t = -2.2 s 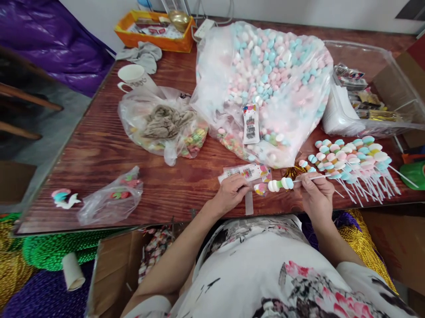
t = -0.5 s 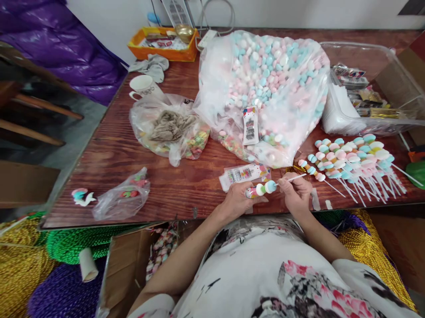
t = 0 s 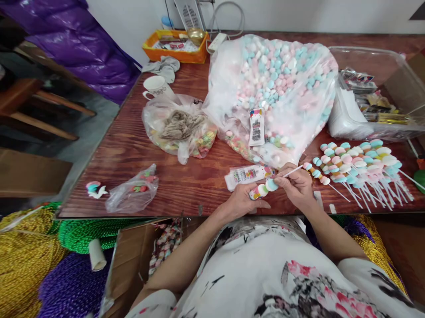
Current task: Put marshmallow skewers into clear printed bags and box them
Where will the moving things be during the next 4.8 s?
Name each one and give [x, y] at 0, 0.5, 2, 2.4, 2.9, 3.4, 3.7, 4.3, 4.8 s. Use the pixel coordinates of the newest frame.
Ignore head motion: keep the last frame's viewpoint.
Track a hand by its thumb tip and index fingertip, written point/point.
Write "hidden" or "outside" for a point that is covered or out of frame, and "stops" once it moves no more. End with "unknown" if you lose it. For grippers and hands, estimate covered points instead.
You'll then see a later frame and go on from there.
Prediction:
marshmallow skewer with green candy: [268, 186] [262, 175] [264, 187] [265, 191] [254, 190] [259, 188] [260, 187] [251, 185] [261, 187]
clear printed bag: [254, 194] [251, 186] [253, 197] [258, 200] [251, 193] [255, 194] [256, 192] [251, 188] [260, 191]
left hand: [271, 207]/[268, 193] [265, 193]/[260, 184] [259, 218]/[263, 179] [268, 214]/[260, 210] [269, 204]/[265, 193] [265, 187]/[268, 181] [262, 182]/[263, 183] [252, 175]/[253, 173] [257, 186]/[262, 181]
right hand: [277, 180]/[275, 182] [267, 165]/[273, 176] [275, 174]/[272, 178] [272, 181]/[275, 179] [260, 186]/[258, 189] [269, 174]/[270, 178] [266, 175]/[268, 179] [253, 187]/[253, 185] [263, 184]/[261, 183]

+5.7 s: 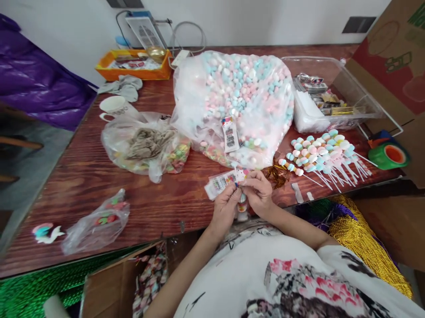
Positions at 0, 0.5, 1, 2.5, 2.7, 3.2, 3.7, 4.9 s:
marshmallow skewer with green candy: [242, 200] [235, 214] [241, 206] [230, 207] [230, 206] [244, 192] stops
clear printed bag: [242, 205] [233, 218] [240, 208] [228, 212] [229, 210] [242, 195] stops
gold twist tie: hidden hidden hidden hidden hidden [252, 181] [244, 188] [245, 188]
left hand: [243, 190]/[244, 193] [246, 199]/[246, 204] [246, 200]/[244, 209] [234, 200]/[233, 199] [235, 197]/[235, 197] [247, 188]/[249, 189] [248, 193]/[252, 194] [246, 193]/[249, 196]
right hand: [244, 185]/[239, 184] [250, 197]/[241, 198] [250, 198]/[246, 197] [280, 157]/[275, 154] [283, 157]/[280, 153] [260, 183]/[254, 181] [254, 193]/[241, 188] [249, 194]/[248, 198]

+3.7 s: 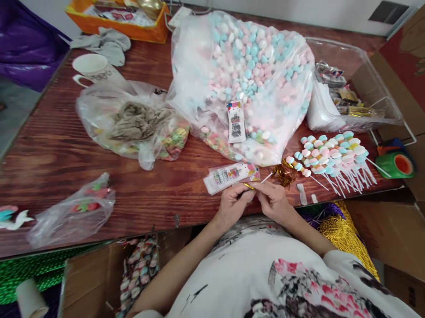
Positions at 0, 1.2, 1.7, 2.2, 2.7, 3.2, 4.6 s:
marshmallow skewer with green candy: [251, 189] [250, 189] [242, 216] [238, 237] [241, 197] [244, 158] hidden
clear printed bag: [247, 192] [246, 192] [240, 217] [231, 237] [238, 192] [245, 149] hidden
gold twist tie: [250, 186] [251, 187] [250, 199] [256, 237] [250, 207] [244, 177] hidden
left hand: [254, 192]/[258, 193] [252, 192]/[255, 196] [255, 209]/[246, 218] [258, 245]/[252, 244] [257, 221]/[251, 220] [231, 180]/[237, 160] [197, 213]/[198, 206]
right hand: [260, 192]/[248, 187] [255, 193]/[254, 197] [261, 206]/[256, 210] [259, 235]/[256, 234] [248, 192]/[251, 197] [252, 180]/[251, 186] [247, 197]/[245, 200]

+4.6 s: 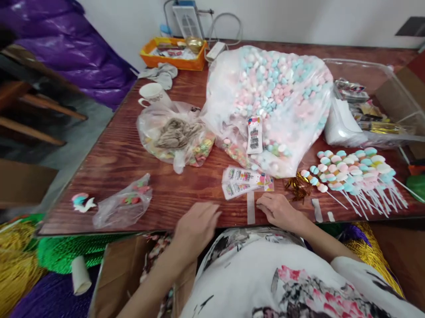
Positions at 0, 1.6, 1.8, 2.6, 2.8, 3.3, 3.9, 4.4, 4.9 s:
marshmallow skewer with orange candy: hidden hidden hidden [324, 180] [342, 171] [342, 173] [352, 177] [321, 196] [287, 205]
clear printed bag: [250, 179] [254, 182] [255, 181] [302, 188] [300, 190] [329, 196] [309, 196] [277, 194] [263, 206]
left hand: [215, 216]/[216, 210] [245, 185]/[247, 189] [247, 183]/[246, 187] [290, 186]/[292, 191] [290, 188]/[291, 195] [316, 194]/[314, 200] [299, 197]/[299, 202] [272, 200]/[271, 203] [257, 209]/[260, 209]

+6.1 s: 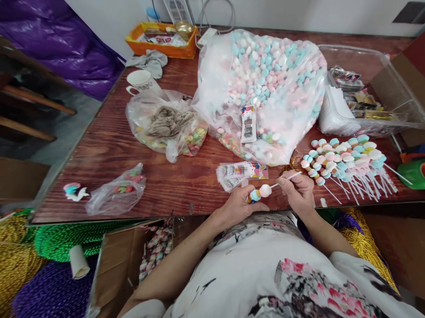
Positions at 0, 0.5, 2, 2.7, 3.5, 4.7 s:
marshmallow skewer with orange candy: [262, 193] [262, 195] [250, 198] [245, 202] [240, 200] hidden
clear printed bag: [249, 199] [251, 199] [245, 200] [241, 208] [239, 206] hidden
left hand: [268, 208]/[264, 196] [265, 206]/[254, 201] [260, 213]/[255, 206] [251, 200]/[252, 203] [239, 186]/[245, 191] [254, 203]/[260, 201]
right hand: [279, 180]/[279, 185] [276, 184]/[281, 195] [264, 188]/[262, 194] [256, 186]/[253, 190] [247, 186]/[245, 187] [264, 199]/[264, 203]

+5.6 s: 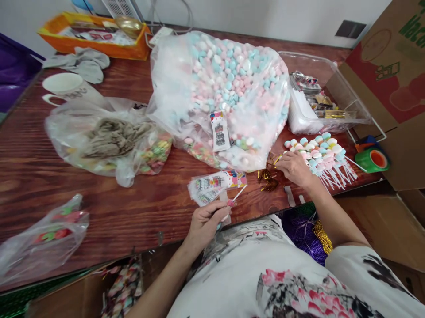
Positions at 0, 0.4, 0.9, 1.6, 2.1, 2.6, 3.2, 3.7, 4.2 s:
marshmallow skewer with orange candy: [224, 212] [241, 208] [228, 205] [226, 208] [225, 216] [226, 218] [225, 247] [222, 257] [221, 259]
clear printed bag: [222, 217] [239, 212] [227, 212] [224, 213] [223, 222] [222, 225] [217, 254] [213, 260] [213, 261]
gold twist tie: hidden [267, 180] [229, 201] [232, 212] [228, 200] [230, 206] [239, 235] [241, 251] [238, 254]
left hand: [230, 210]/[232, 209] [245, 206]/[247, 207] [229, 202]/[233, 202] [231, 216]/[236, 204] [228, 206]/[232, 209] [230, 211]/[231, 217] [240, 237]/[234, 233] [238, 256]/[239, 250] [232, 264]/[239, 249]

